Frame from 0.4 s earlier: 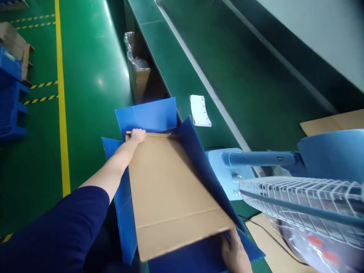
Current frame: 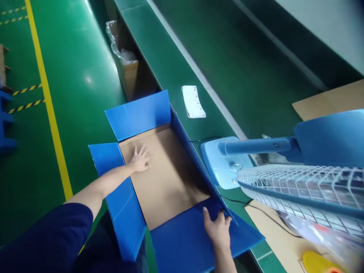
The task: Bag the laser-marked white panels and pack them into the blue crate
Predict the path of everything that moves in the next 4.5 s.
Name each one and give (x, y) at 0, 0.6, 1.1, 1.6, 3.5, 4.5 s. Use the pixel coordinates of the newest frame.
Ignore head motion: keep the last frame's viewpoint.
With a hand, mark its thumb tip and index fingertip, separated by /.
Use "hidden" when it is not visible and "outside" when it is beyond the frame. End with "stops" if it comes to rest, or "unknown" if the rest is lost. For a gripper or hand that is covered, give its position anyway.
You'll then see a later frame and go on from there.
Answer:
blue plastic crate with flaps: (166, 182) (164, 184) (169, 184) (169, 185) (160, 174) (165, 174)
left hand: (150, 166)/(152, 156) (143, 180)/(148, 169) (115, 195)/(125, 200) (105, 226)/(121, 206) (125, 117)/(116, 105) (136, 199)/(144, 188)
right hand: (205, 206)/(220, 211) (195, 204)/(201, 204) (216, 209)/(231, 202) (224, 201)/(227, 194) (196, 176)/(192, 174) (167, 171)/(168, 165)

